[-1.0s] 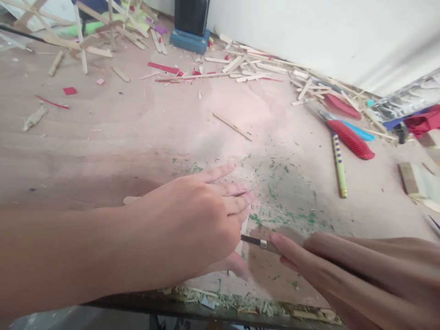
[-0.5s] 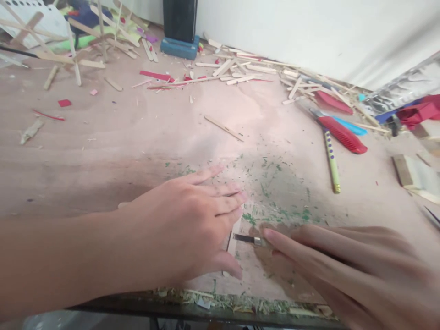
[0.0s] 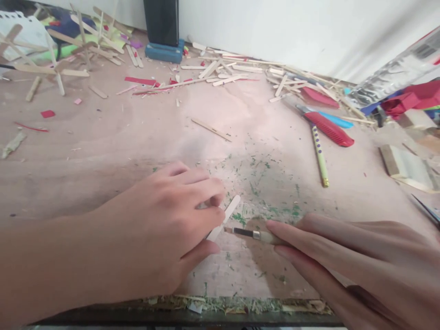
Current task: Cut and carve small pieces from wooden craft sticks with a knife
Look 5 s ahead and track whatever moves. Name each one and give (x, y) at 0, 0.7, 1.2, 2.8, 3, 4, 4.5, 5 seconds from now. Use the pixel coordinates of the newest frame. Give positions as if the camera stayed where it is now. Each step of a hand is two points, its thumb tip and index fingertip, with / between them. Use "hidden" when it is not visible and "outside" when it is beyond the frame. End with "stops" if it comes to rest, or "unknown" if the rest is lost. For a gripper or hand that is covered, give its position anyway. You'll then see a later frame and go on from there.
craft knife with pale green handle: (265, 237) (254, 223) (249, 221) (251, 223) (250, 222) (250, 225) (250, 222) (250, 228)
left hand: (216, 227)/(219, 227) (202, 216)/(194, 245) (207, 211)/(201, 238) (202, 213)/(195, 234) (203, 216)/(195, 232) (200, 217)/(195, 233) (201, 218)/(193, 233) (197, 211)/(193, 233)
right hand: (298, 251)/(267, 232) (292, 240)/(255, 219) (261, 226)/(243, 222) (285, 243)/(246, 216) (271, 227)/(245, 228) (270, 227)/(251, 235) (276, 230)/(241, 207) (279, 244)/(247, 226)

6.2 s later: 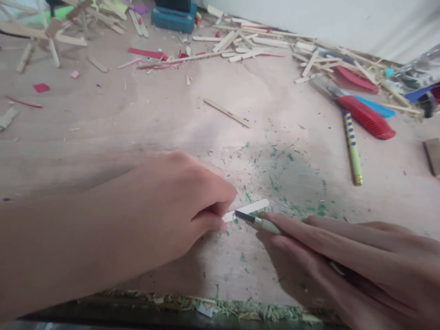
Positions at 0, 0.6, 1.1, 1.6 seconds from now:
left hand: (211, 207)/(206, 227) (210, 209)/(206, 228) (212, 216)/(207, 231) (211, 223)/(212, 236)
right hand: (297, 236)/(259, 226) (299, 242)/(262, 233) (291, 242)/(270, 226) unknown

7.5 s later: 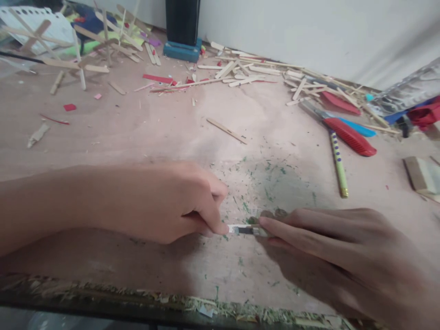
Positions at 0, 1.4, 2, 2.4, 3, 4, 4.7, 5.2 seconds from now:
craft knife with pale green handle: (261, 232) (261, 232) (269, 226) (264, 228) (264, 227) (263, 229) (262, 231) (265, 228)
right hand: (282, 247)/(258, 228) (282, 249)/(262, 228) (292, 235)/(261, 217) (290, 233)/(255, 218) (289, 233)/(257, 223) (285, 232)/(252, 225) (277, 238)/(254, 225) (279, 235)/(252, 221)

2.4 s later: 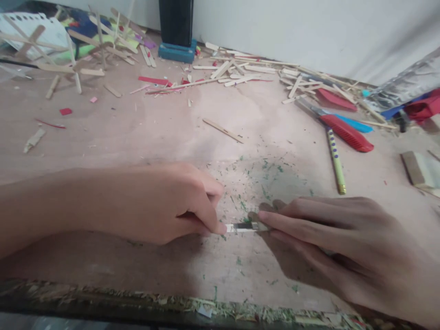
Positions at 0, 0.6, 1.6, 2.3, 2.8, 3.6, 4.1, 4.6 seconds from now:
right hand: (287, 230)/(253, 217) (287, 231)/(254, 222) (282, 230)/(249, 224) (274, 236)/(252, 224) (276, 233)/(249, 220) (274, 239)/(246, 221) (272, 239)/(253, 227) (268, 234)/(251, 224)

